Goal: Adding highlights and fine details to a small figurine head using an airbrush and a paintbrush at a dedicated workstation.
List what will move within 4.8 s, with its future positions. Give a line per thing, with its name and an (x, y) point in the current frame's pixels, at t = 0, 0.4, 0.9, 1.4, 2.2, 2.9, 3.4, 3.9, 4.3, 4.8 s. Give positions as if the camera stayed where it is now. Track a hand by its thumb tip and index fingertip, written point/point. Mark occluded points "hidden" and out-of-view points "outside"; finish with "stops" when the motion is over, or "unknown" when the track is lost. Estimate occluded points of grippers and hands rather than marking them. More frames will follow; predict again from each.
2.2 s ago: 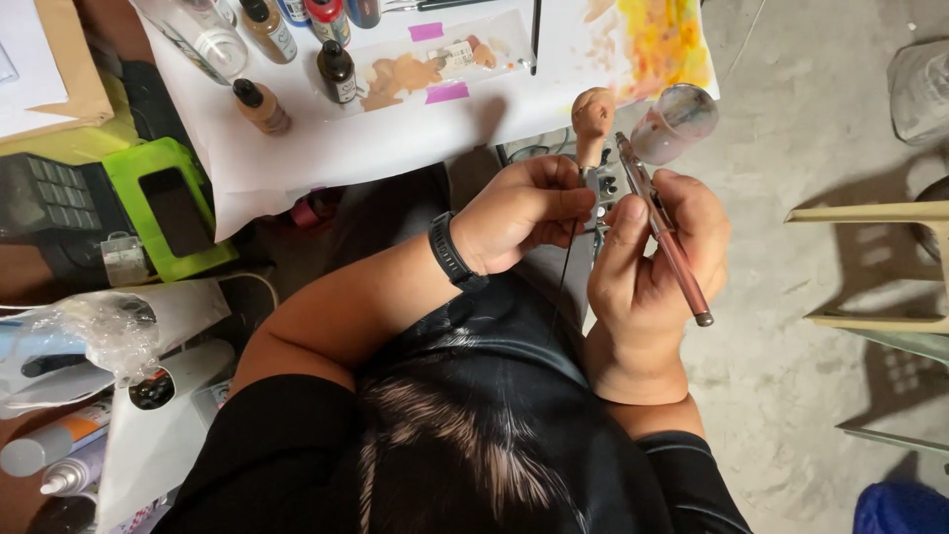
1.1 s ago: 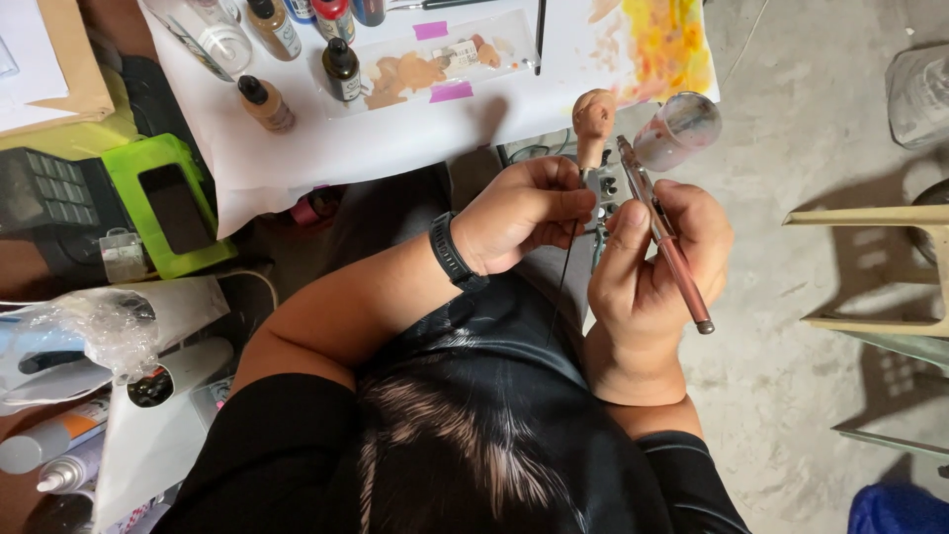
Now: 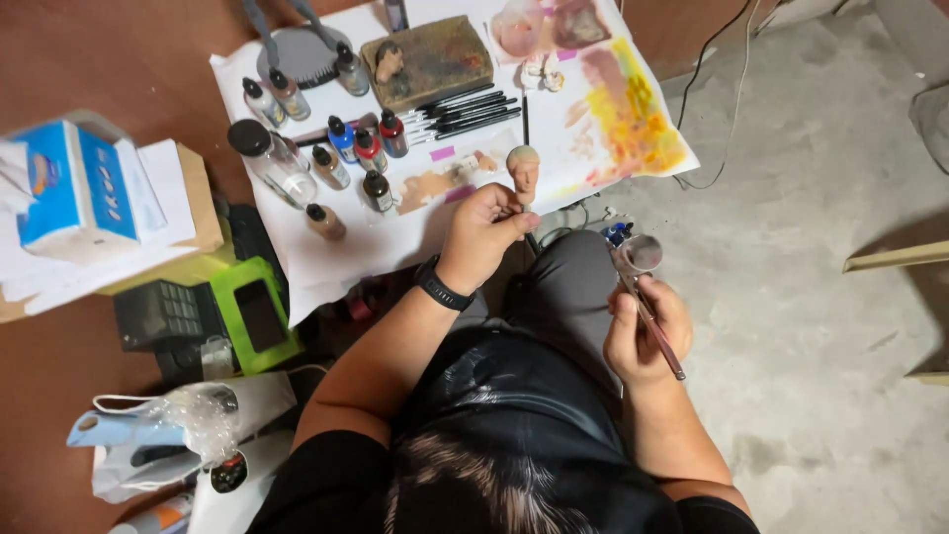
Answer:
figurine head on a thin rod: (523, 172) (527, 182) (522, 177) (519, 179) (515, 176) (523, 182) (527, 183) (530, 192) (530, 196) (553, 209)
left hand: (536, 216)/(521, 212) (542, 216)/(524, 213) (534, 216)/(516, 212) (534, 217)/(515, 212) (533, 216)/(515, 215) (538, 220)/(518, 216) (540, 223)/(520, 218) (545, 223)/(527, 218) (546, 225)/(528, 221) (553, 237)/(538, 228)

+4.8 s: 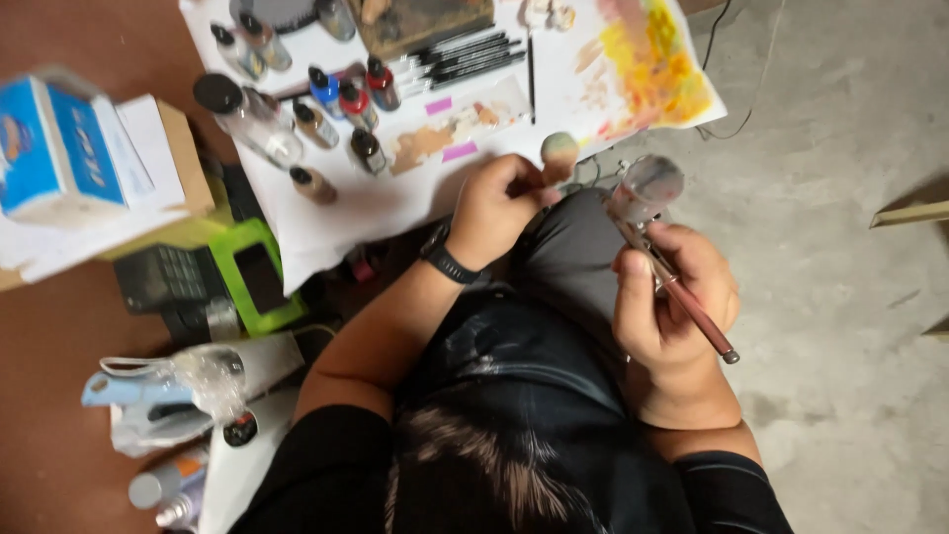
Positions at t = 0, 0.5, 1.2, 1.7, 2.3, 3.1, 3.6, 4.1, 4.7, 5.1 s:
figurine head on a thin rod: (558, 157) (567, 158) (566, 159) (568, 159) (566, 158) (564, 158) (566, 158) (568, 162) (553, 145) (535, 134)
red-handled airbrush with paint cup: (666, 273) (641, 270) (633, 268) (633, 263) (632, 263) (629, 263) (622, 259) (624, 265) (640, 274) (670, 270)
left hand: (557, 190)/(541, 180) (562, 192)/(545, 182) (558, 194)/(542, 183) (559, 196)/(542, 186) (559, 196)/(540, 191) (557, 197)/(539, 189) (554, 193)/(534, 191) (547, 190)/(525, 190) (546, 181)/(530, 175) (542, 168)/(527, 163)
right hand: (637, 249)/(655, 231) (620, 244)/(639, 232) (609, 244)/(637, 235) (607, 244)/(634, 236) (610, 253)/(655, 226) (606, 252)/(652, 224) (599, 250)/(636, 217) (597, 251)/(631, 253) (617, 265)/(651, 243) (657, 248)/(676, 227)

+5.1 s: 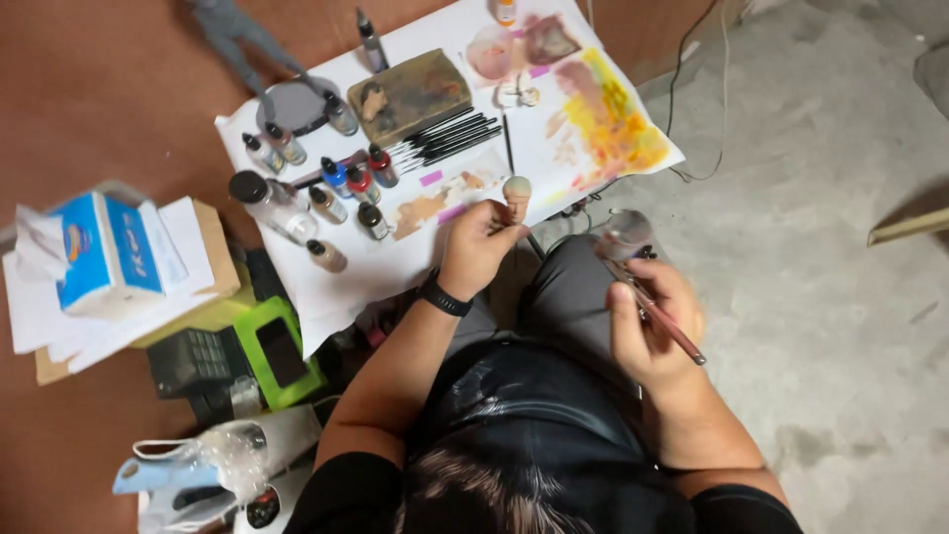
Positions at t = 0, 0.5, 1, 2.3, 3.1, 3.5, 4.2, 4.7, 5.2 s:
figurine head on a thin rod: (516, 199) (528, 209) (527, 209) (545, 217) (433, 13) outside outside outside outside
red-handled airbrush with paint cup: (642, 298) (598, 285) (602, 300) (603, 311) (660, 310) (674, 309) (670, 313) (673, 320) (672, 324)
left hand: (526, 227)/(513, 223) (541, 237)/(525, 236) (540, 237)/(525, 236) (531, 229)/(521, 235) (456, 65)/(441, 73) outside/(414, 10) (411, 6)/(402, 17) (395, 10)/(388, 9) (406, 19)/(394, 29)
right hand: (627, 280)/(640, 260) (583, 278)/(596, 261) (585, 291)/(605, 273) (583, 299)/(601, 281) (643, 300)/(660, 278) (657, 305)/(673, 281) (654, 306)/(670, 284) (657, 315)/(640, 306) (657, 312)/(643, 303)

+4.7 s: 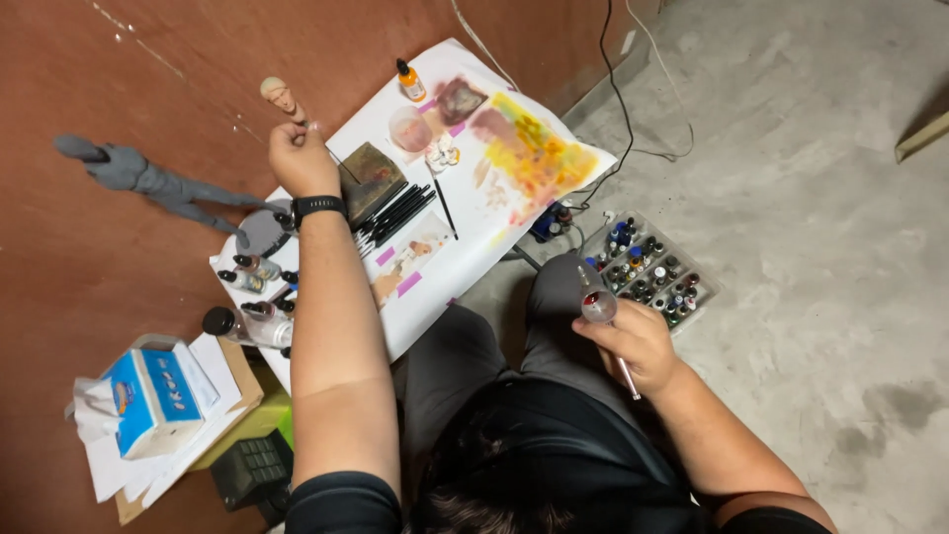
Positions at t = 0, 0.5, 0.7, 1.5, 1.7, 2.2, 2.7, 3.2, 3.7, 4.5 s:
figurine head on a thin rod: (282, 99) (285, 108) (288, 110) (291, 99) (317, 88) (315, 87) (287, 82) (273, 90) (278, 102) (273, 109)
red-handled airbrush with paint cup: (608, 329) (621, 329) (621, 330) (605, 322) (607, 318) (603, 319) (592, 322) (592, 322) (590, 320) (576, 302)
left hand: (311, 125)/(303, 127) (320, 129)/(313, 141) (323, 133)/(318, 142) (328, 150)/(335, 149) (349, 150)/(352, 149) (342, 153)/(355, 158) (334, 150)/(343, 142) (335, 153)/(344, 146) (337, 164)/(348, 160) (351, 169)/(335, 168)
right hand: (590, 329)/(574, 324) (604, 322)/(587, 316) (604, 321)/(587, 313) (591, 320)/(574, 317) (593, 316)/(575, 314) (588, 317)/(573, 315) (578, 323)/(564, 318) (577, 322)/(563, 318) (575, 320)/(560, 318) (559, 305)/(547, 301)

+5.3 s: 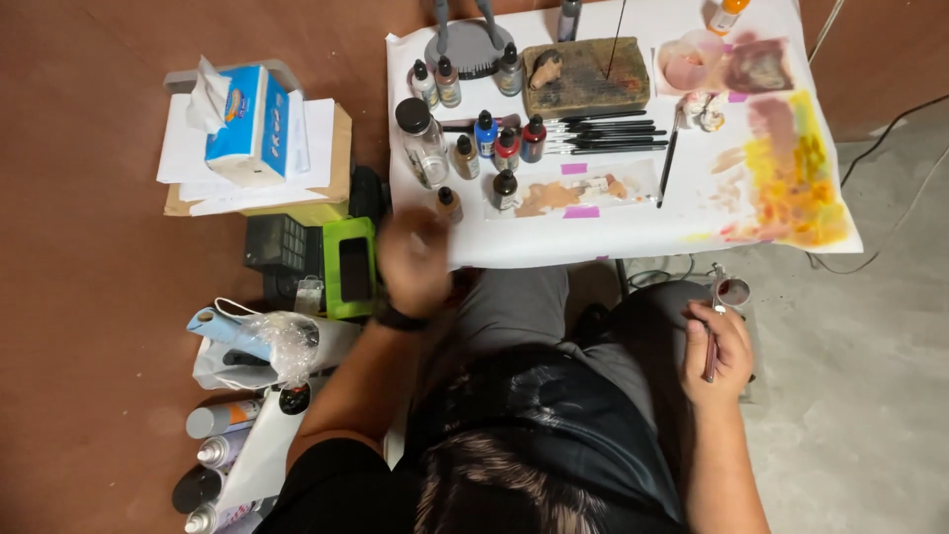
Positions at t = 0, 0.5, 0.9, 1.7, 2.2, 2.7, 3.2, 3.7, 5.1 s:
red-handled airbrush with paint cup: (718, 322) (695, 324) (697, 335) (635, 327) (649, 353) (685, 343) (661, 348) stops
clear plastic bottle: (424, 150) (423, 148) (385, 201) (563, 343) (570, 368) (582, 353) (621, 278) (633, 277) (646, 281)
black bottle cap: (412, 114) (405, 116) (348, 180) (610, 340) (631, 369) (663, 346) (640, 349) stops
left hand: (443, 223)/(428, 203) (435, 161)/(410, 123) (403, 205)/(398, 183) (593, 364)/(581, 314) (587, 395)/(591, 377) (588, 363)/(605, 349) (613, 298)/(647, 253) (624, 282)/(659, 256) (623, 269)/(666, 258)
right hand: (694, 319)/(692, 308) (672, 318)/(668, 306) (673, 332)/(663, 322) (596, 343)/(619, 332) (616, 391)/(619, 352) (645, 364)/(650, 319) (616, 353)/(637, 328) stops

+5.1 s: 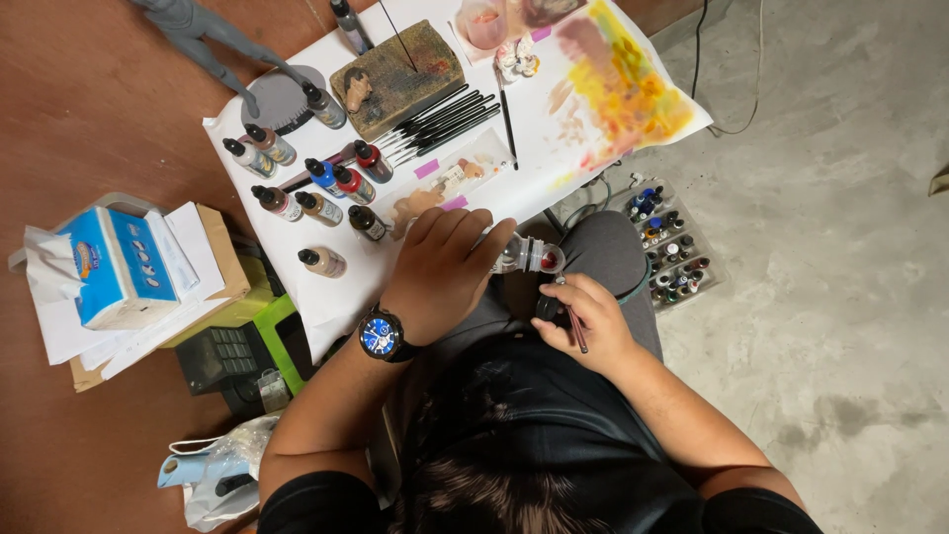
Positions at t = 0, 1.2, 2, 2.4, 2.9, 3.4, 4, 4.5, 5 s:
red-handled airbrush with paint cup: (568, 298) (568, 298) (578, 297) (581, 278) (563, 294) (578, 262) (579, 263) (588, 259) (601, 272)
clear plastic bottle: (509, 252) (506, 252) (499, 261) (509, 307) (504, 334) (513, 305) (519, 301) (443, 300) (229, 287)
black bottle cap: (547, 309) (547, 307) (556, 306) (558, 289) (548, 310) (559, 280) (560, 279) (449, 274) (181, 278)
left hand: (488, 249)/(511, 225) (485, 246)/(509, 227) (518, 280)/(506, 229) (532, 330)/(529, 275) (526, 333)/(532, 334) (542, 324)/(532, 272) (546, 317)/(529, 265) (478, 300)/(428, 254) (242, 289)/(168, 277)
right hand: (535, 316)/(542, 289) (535, 317)/(543, 288) (542, 318)/(550, 285) (550, 310)/(551, 272) (552, 329)/(536, 293) (554, 307)/(550, 262) (551, 295)/(552, 263) (581, 276)/(563, 266) (594, 275)/(568, 278)

